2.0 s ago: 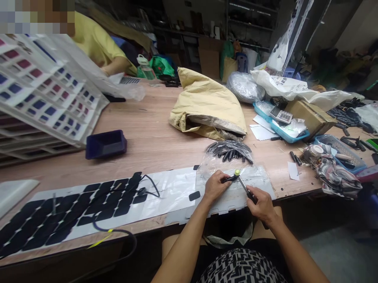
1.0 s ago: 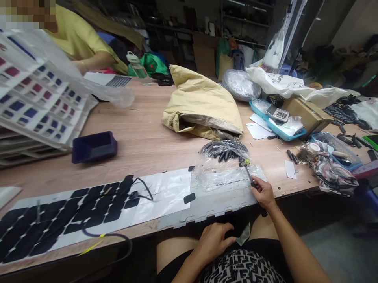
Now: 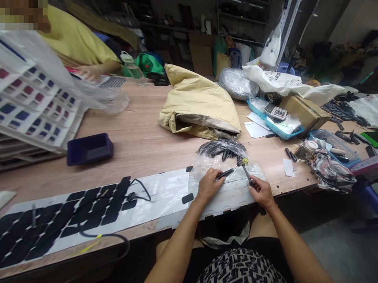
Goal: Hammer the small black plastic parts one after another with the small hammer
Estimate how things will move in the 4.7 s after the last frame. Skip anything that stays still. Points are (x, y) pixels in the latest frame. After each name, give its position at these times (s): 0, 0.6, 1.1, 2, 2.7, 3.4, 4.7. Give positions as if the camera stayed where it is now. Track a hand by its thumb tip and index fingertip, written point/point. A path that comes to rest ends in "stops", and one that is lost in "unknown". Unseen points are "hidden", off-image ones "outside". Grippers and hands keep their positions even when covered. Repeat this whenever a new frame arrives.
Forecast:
small hammer with yellow tip: (249, 176) (235, 185) (238, 184) (247, 177) (246, 177) (242, 182) (247, 179)
small black plastic part: hidden hidden hidden hidden (224, 155) (227, 175) (231, 188)
left hand: (223, 177)/(224, 174) (224, 177)/(225, 173) (224, 178)/(225, 173) (226, 231)/(230, 225) (224, 158)/(222, 158) (224, 178)/(224, 174) (226, 194)/(227, 190)
right hand: (250, 186)/(248, 176) (241, 196)/(234, 184) (244, 194)/(238, 182) (248, 188)/(246, 176) (248, 188)/(246, 176) (246, 192)/(242, 181) (248, 190)/(246, 179)

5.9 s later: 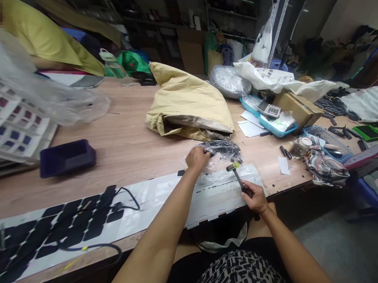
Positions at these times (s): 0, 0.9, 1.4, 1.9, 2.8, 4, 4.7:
small hammer with yellow tip: (240, 182) (238, 183) (228, 190) (236, 186) (242, 178) (242, 178) (232, 189)
small black plastic part: (209, 153) (221, 176) (221, 177) (220, 177) hidden hidden hidden
left hand: (209, 153)/(206, 154) (219, 181)/(218, 177) (219, 180)/(217, 178) (218, 180)/(218, 178) (221, 237)/(224, 231) (218, 184)/(219, 179) (218, 183)/(220, 178)
right hand: (243, 193)/(240, 181) (242, 195)/(238, 183) (236, 199)/(228, 187) (240, 195)/(235, 184) (244, 188)/(241, 178) (244, 189)/(241, 178) (238, 200)/(231, 189)

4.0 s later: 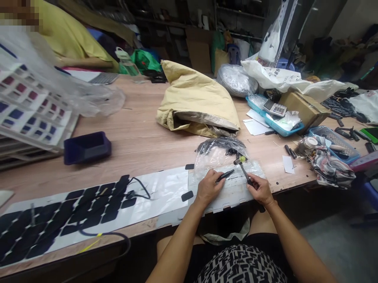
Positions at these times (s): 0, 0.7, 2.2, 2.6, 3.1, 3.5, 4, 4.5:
small hammer with yellow tip: (246, 175) (237, 184) (254, 174) (259, 175) (257, 174) (257, 175) (255, 175) (239, 183)
small black plastic part: (226, 175) (224, 174) (225, 222) hidden hidden hidden hidden hidden
small black plastic part: hidden hidden hidden hidden hidden (240, 158) (228, 173) (226, 173)
left hand: (223, 179)/(224, 175) (223, 178)/(225, 174) (225, 224)/(229, 218) (239, 191)/(242, 189) (248, 158)/(243, 155) (242, 160)/(240, 157) (225, 177)/(225, 173) (226, 177)/(225, 173)
right hand: (248, 185)/(245, 174) (243, 195)/(236, 184) (254, 183)/(253, 172) (257, 180)/(257, 170) (256, 181)/(255, 171) (256, 181)/(255, 171) (255, 183)/(253, 172) (243, 193)/(238, 182)

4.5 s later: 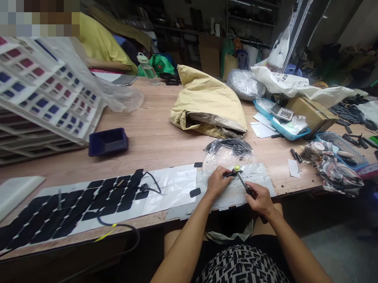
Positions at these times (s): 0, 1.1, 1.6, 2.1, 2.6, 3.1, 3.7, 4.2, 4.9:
small hammer with yellow tip: (245, 184) (255, 174) (256, 175) (259, 175) (257, 176) stops
clear plastic bag of black parts: (228, 153) (228, 153) (228, 153) (228, 153) (233, 157) (237, 161) (231, 154) (228, 154) (228, 154)
small black plastic part: (232, 173) (234, 173) (236, 223) hidden hidden hidden hidden hidden hidden
left hand: (232, 177)/(231, 173) (231, 176)/(232, 174) (232, 226)/(235, 223) (229, 164)/(225, 153) unknown
right hand: (248, 194)/(243, 183) (255, 184)/(254, 173) (256, 184)/(255, 174) (257, 183)/(257, 173) (257, 184)/(256, 174) stops

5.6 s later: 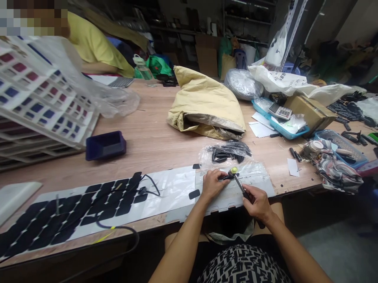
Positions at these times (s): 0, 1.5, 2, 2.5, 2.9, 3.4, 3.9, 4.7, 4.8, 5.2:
small hammer with yellow tip: (242, 187) (253, 174) (253, 176) (253, 176) (252, 177) (236, 186) (241, 183) (251, 175) stops
small black plastic part: (227, 177) (237, 223) hidden hidden hidden hidden hidden hidden hidden hidden
small black plastic part: hidden hidden hidden (227, 167) (226, 175) (225, 174) (225, 174) (237, 228) (231, 225) hidden
left hand: (228, 180)/(227, 177) (236, 228)/(238, 223) (221, 162)/(220, 162) (226, 169)/(225, 166) (226, 177)/(226, 174) (226, 177)/(225, 174) (226, 177)/(226, 174) (238, 229)/(238, 227) (234, 226)/(234, 224) (236, 192)/(237, 192)
right hand: (245, 198)/(240, 185) (254, 183)/(253, 173) (253, 184)/(252, 174) (253, 184)/(252, 174) (253, 187)/(250, 175) (243, 195)/(236, 184) (247, 193)/(241, 182) (252, 184)/(250, 175) stops

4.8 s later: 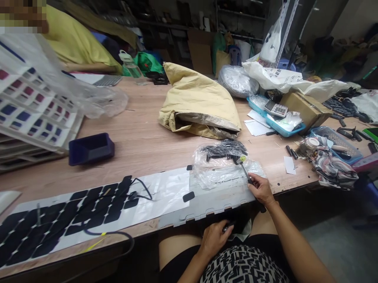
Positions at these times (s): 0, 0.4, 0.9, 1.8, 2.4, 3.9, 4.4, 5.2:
small hammer with yellow tip: (247, 175) (247, 174) (247, 175) (247, 176) (236, 184) (249, 173) (248, 174) (248, 177)
small black plastic part: (217, 156) (217, 156) (220, 155) (225, 174) (222, 173) (233, 225) hidden hidden
small black plastic part: (208, 158) (208, 158) (208, 158) (208, 158) (208, 158) (208, 158) (214, 166) (223, 178)
left hand: (231, 227)/(232, 225) (232, 193)/(234, 192) (216, 157)/(217, 153) (223, 178)/(223, 172) (221, 177)/(222, 173) (232, 229)/(234, 224) (215, 161)/(213, 162) (223, 180)/(222, 177)
right hand: (249, 185)/(246, 175) (248, 185)/(246, 175) (249, 185)/(246, 175) (249, 185)/(246, 175) (240, 194)/(235, 183) (250, 183)/(248, 173) stops

